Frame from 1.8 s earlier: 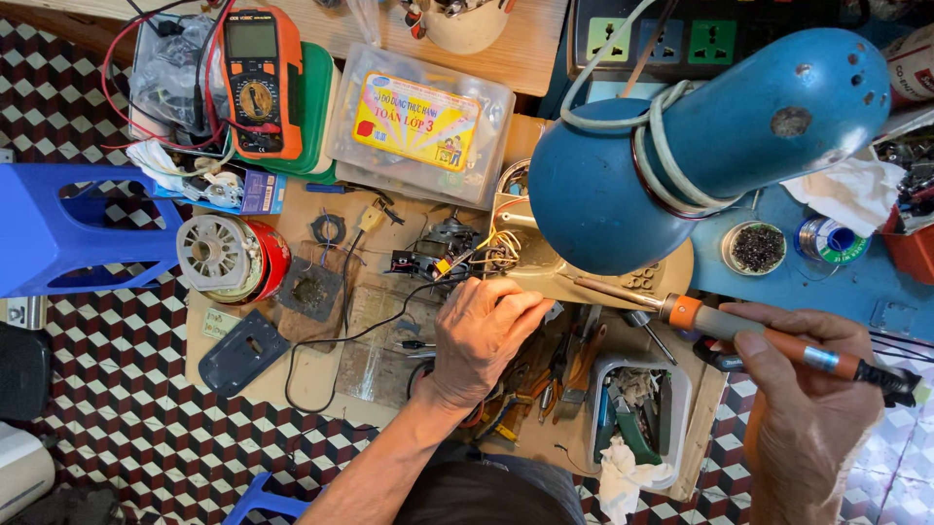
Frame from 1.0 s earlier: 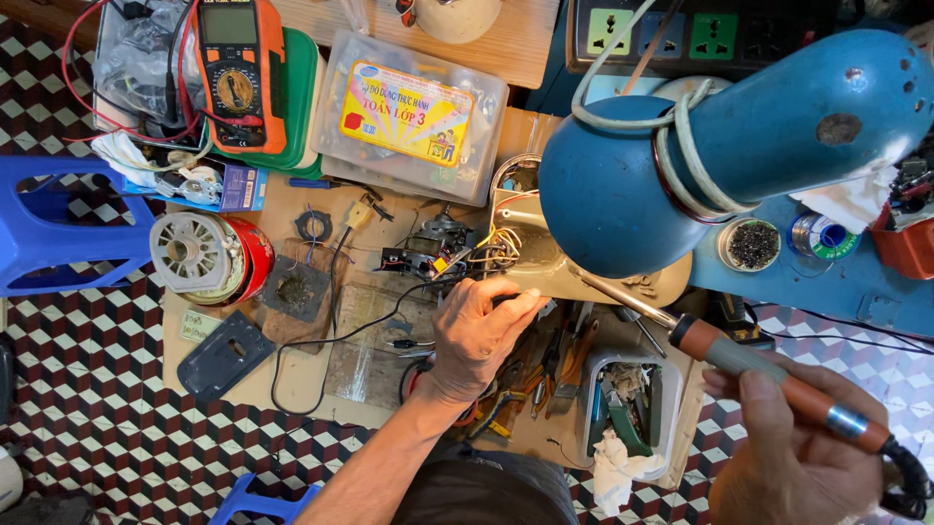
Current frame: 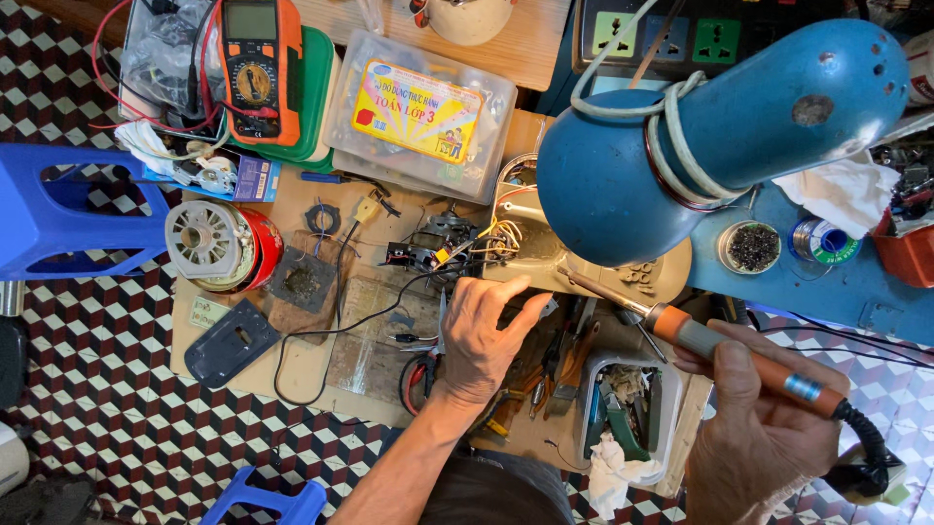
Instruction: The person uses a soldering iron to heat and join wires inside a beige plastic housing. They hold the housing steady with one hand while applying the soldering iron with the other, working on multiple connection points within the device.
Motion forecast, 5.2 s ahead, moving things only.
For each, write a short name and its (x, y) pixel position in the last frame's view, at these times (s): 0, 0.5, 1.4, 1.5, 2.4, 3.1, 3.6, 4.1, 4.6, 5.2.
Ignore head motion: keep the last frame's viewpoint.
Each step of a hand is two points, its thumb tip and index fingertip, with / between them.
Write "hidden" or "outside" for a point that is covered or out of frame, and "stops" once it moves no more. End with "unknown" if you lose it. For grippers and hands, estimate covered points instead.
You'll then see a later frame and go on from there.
orange and gray soldering iron: (703, 340) (702, 309) (721, 308) (733, 315) (774, 333) (863, 338) (892, 350) (758, 263) (766, 190) (708, 180)
beige plastic housing with wires: (569, 262) (572, 253) (576, 253) (580, 253) (583, 226) (624, 257) (591, 221) (581, 257) (575, 220) (555, 217)
left hand: (544, 300)/(524, 282) (553, 290)/(536, 270) (574, 287)/(530, 261) (569, 297)/(508, 263) (583, 275)/(481, 239) (597, 280)/(497, 265) (562, 242)/(466, 227) (556, 275)/(466, 248) (546, 246)/(483, 231) (532, 251)/(505, 230)
right hand: (734, 348)/(764, 349) (738, 306)/(764, 305) (764, 305)/(779, 310) (780, 317)/(799, 319) (833, 344)/(849, 340) (928, 355)/(903, 319) outside (815, 266)/(816, 247) (807, 178)/(803, 152) (734, 186)/(735, 144)

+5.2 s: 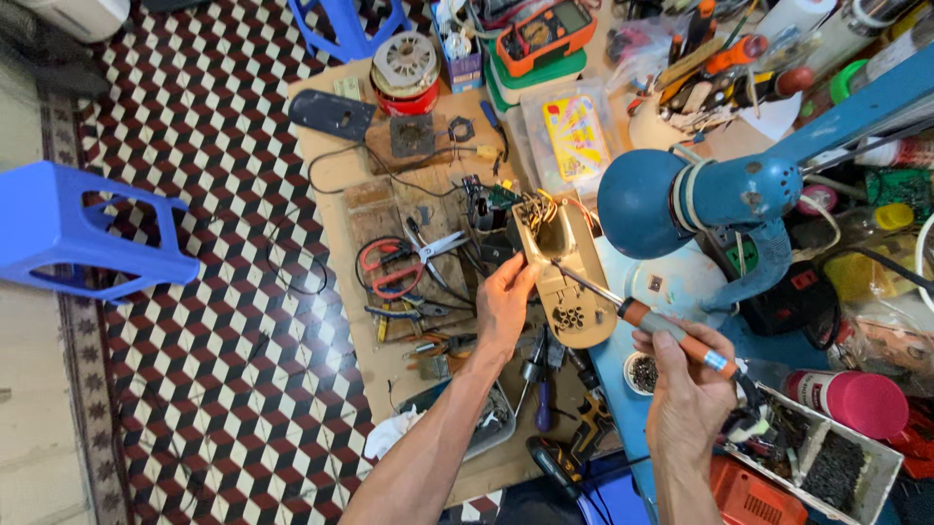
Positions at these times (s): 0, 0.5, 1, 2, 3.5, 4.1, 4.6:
orange and gray soldering iron: (657, 324) (645, 287) (633, 283) (636, 291) (641, 284) (644, 285) (651, 285)
beige plastic housing with wires: (563, 271) (561, 260) (559, 260) (566, 260) (575, 256) stops
left hand: (532, 268)/(532, 248) (520, 233)/(523, 243) (519, 235)/(511, 223) (538, 259)/(502, 191) (539, 236)/(516, 194) (542, 236)/(520, 188) (548, 261)/(541, 224)
right hand: (665, 338)/(688, 323) (658, 298)/(659, 284) (652, 292)/(650, 280) (654, 302)/(654, 293) (657, 295)/(658, 286) (658, 295)/(658, 285) (665, 296)/(667, 284)

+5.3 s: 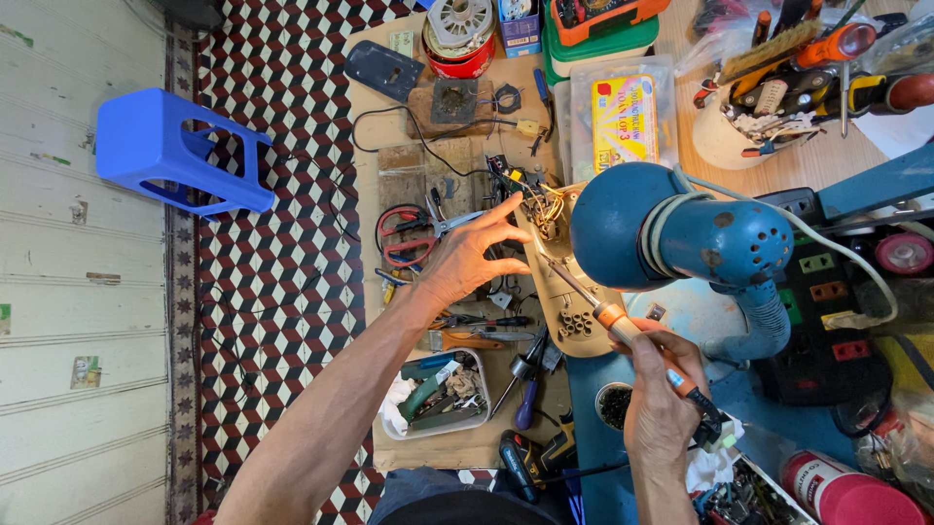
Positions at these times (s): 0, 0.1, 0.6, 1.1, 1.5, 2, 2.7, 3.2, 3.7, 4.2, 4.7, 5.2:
left hand: (526, 276)/(528, 241) (527, 276)/(529, 239) (540, 289)/(526, 192) (536, 281)/(530, 191) (537, 278)/(529, 192) (538, 275)/(523, 192) stops

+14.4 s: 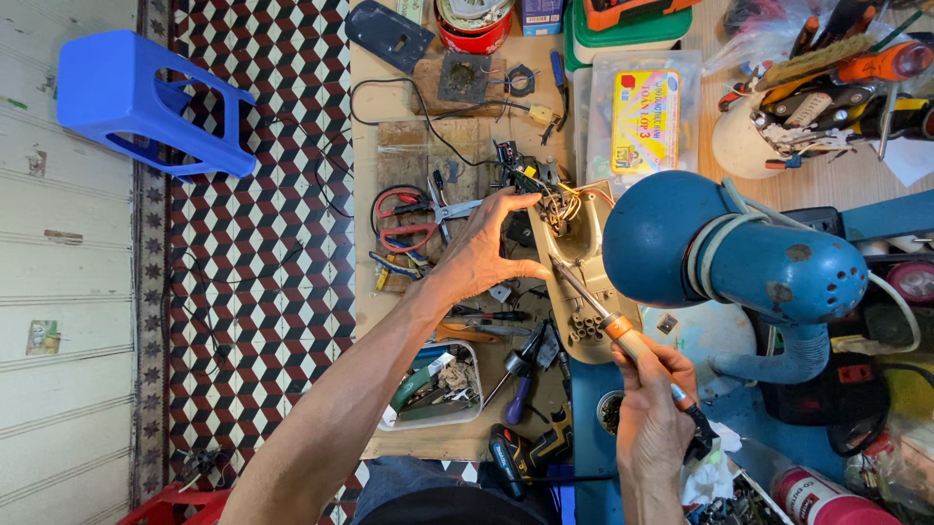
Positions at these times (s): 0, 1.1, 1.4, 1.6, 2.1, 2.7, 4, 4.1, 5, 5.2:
orange and gray soldering iron: (630, 344) (628, 353) (626, 353) (621, 356) (607, 357) (632, 351) (638, 345) stops
right hand: (651, 356)/(652, 349) (646, 369)/(651, 361) (643, 369)/(648, 363) (641, 370)/(638, 361) (622, 374)/(626, 362) (650, 370)/(657, 356) (657, 362)/(659, 349) stops

